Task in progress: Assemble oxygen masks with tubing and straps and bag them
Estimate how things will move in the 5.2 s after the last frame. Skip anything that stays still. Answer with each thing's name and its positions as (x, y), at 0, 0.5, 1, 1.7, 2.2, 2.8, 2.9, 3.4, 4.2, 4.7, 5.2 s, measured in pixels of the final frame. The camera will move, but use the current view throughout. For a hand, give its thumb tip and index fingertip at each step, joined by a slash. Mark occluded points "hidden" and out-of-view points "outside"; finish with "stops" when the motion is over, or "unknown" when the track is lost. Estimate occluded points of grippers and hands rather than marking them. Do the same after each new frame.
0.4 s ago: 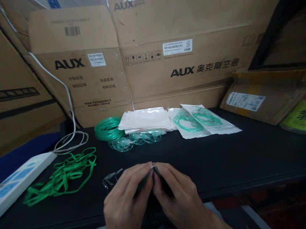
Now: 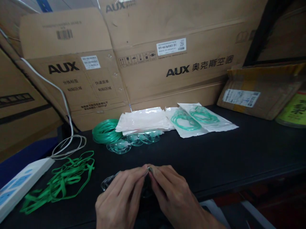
clear green oxygen mask: (149, 174) (149, 174) (142, 173) (158, 163) (172, 150) (186, 145) (188, 144) (195, 144) (179, 146) stops
green elastic strap: hidden hidden hidden (54, 170) (65, 86) (156, 160) (156, 160) (156, 160) (128, 165) stops
left hand: (140, 179)/(147, 171) (140, 178)/(144, 171) (137, 169)/(139, 164) (51, 148)/(52, 152) (44, 45)/(50, 49) (131, 168)/(129, 161) (135, 169)/(133, 160) (176, 147)/(176, 146) (169, 148)/(171, 149) stops
right hand: (153, 176)/(143, 173) (152, 182)/(145, 170) (143, 187)/(135, 169) (159, 159)/(152, 157) (177, 143)/(168, 146) (193, 136)/(185, 140) (197, 133)/(187, 139) (205, 130)/(193, 137) (182, 141)/(177, 140) (180, 144)/(172, 137) (179, 145)/(173, 136)

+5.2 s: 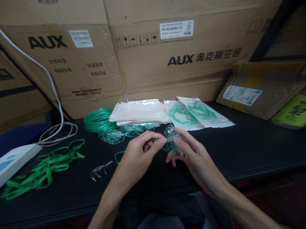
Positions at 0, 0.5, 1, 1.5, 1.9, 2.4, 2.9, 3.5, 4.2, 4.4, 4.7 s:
clear green oxygen mask: (173, 139) (172, 140) (171, 144) (167, 145) (168, 145) (162, 143) (163, 145) (165, 144) (176, 135) stops
green elastic strap: (119, 155) (118, 155) (158, 147) (157, 146) (159, 147) (165, 141) (162, 132) (152, 136) (151, 138) (152, 138) (153, 135)
left hand: (164, 140)/(165, 144) (164, 141)/(166, 142) (170, 147)/(172, 141) (169, 152)/(172, 141) (170, 153)/(171, 144) (164, 148)/(164, 142) (160, 139)/(158, 136) (161, 139)/(156, 128) (159, 158)/(171, 142) (163, 155)/(171, 142) (157, 152)/(170, 138)
right hand: (174, 138)/(168, 129) (172, 139)/(166, 130) (170, 141)/(163, 134) (170, 146)/(171, 143) (170, 146)/(171, 147) (183, 138)/(184, 140) (170, 150)/(168, 138) (167, 149)/(163, 137) (183, 132)/(177, 128) (185, 132)/(179, 129) (186, 131)/(179, 128)

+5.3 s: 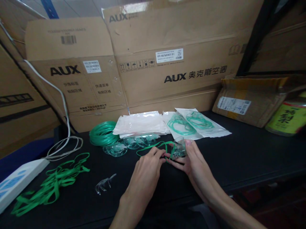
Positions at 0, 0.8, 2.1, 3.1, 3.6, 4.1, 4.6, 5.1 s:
clear green oxygen mask: (179, 149) (178, 151) (174, 160) (172, 161) (165, 158) (164, 160) (159, 162) (157, 161)
green elastic strap: (154, 147) (149, 149) (130, 159) (162, 163) (157, 162) (157, 164) (158, 162) (159, 157)
left hand: (163, 159)/(168, 154) (159, 163)/(162, 166) (164, 159)/(167, 165) (171, 169)/(171, 160) (166, 164)/(165, 154) (166, 167)/(167, 156) (161, 164)/(162, 156) (157, 161)/(157, 154)
right hand: (185, 140)/(180, 141) (183, 138)/(176, 141) (172, 146)/(174, 157) (171, 147)/(172, 155) (166, 159)/(166, 155) (165, 160)/(166, 161) (170, 154)/(171, 159) (183, 144)/(181, 147)

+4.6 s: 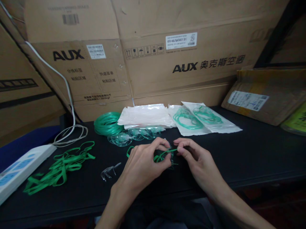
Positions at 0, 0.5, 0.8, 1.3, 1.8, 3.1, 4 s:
clear green oxygen mask: (165, 154) (163, 153) (163, 150) (166, 145) (172, 142) (185, 145) (188, 147)
green elastic strap: (164, 154) (165, 149) (166, 149) (168, 158) (165, 149) (166, 146) (166, 154)
coil of green tubing: hidden hidden hidden hidden hidden (102, 118) (111, 121)
left hand: (167, 156)/(169, 148) (163, 153)/(163, 146) (162, 153)/(163, 146) (163, 150)/(169, 152) (171, 153)/(167, 135) (148, 137)/(150, 139) (114, 123)/(112, 120)
right hand: (178, 147)/(178, 152) (192, 137)/(189, 141) (188, 138)/(184, 141) (171, 151)/(169, 141) (174, 148)/(178, 140) (187, 131)/(180, 133) (188, 132)/(179, 137)

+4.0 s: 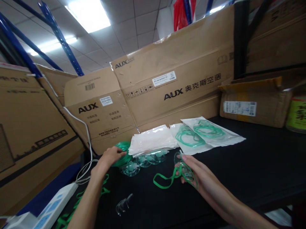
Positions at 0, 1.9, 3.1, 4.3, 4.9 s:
clear green oxygen mask: (185, 169) (184, 169) (190, 173) (191, 163) (187, 165)
green elastic strap: (167, 179) (167, 182) (171, 177) (228, 204) (229, 202)
coil of green tubing: (121, 151) hidden hidden (171, 189) (169, 187)
right hand: (180, 156)/(178, 160) (181, 157)/(176, 163) (180, 161)/(184, 163) (189, 172)/(186, 171) (190, 176)/(189, 174)

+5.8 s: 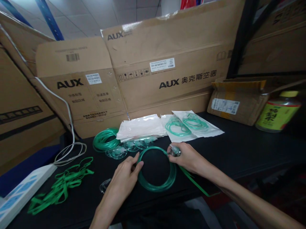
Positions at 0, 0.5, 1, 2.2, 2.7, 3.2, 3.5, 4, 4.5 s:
clear green oxygen mask: (175, 151) (174, 156) (174, 156) (173, 183) (171, 183) (170, 181) (171, 177) (172, 167) (170, 159)
green elastic strap: (194, 181) (192, 191) (188, 193) (178, 211) (179, 212) (182, 214) (184, 213) (187, 201) (186, 189)
coil of green tubing: (156, 169) (156, 170) (155, 171) (150, 178) (148, 180) (148, 175) (149, 175) (149, 172) (148, 175)
left hand: (141, 161)/(141, 154) (141, 161)/(146, 154) (166, 178)/(164, 164) (133, 164)/(136, 154) (127, 166)/(130, 160) (144, 149)/(138, 154) (143, 149)/(142, 151) (137, 154)/(139, 150) (137, 155)/(138, 150)
right hand: (171, 157)/(168, 156) (169, 160)/(167, 159) (169, 163)/(168, 161) (168, 202)/(162, 187) (165, 202)/(162, 187) (162, 196)/(159, 184) (163, 197)/(160, 183) (164, 186)/(163, 172) (164, 177)/(161, 164)

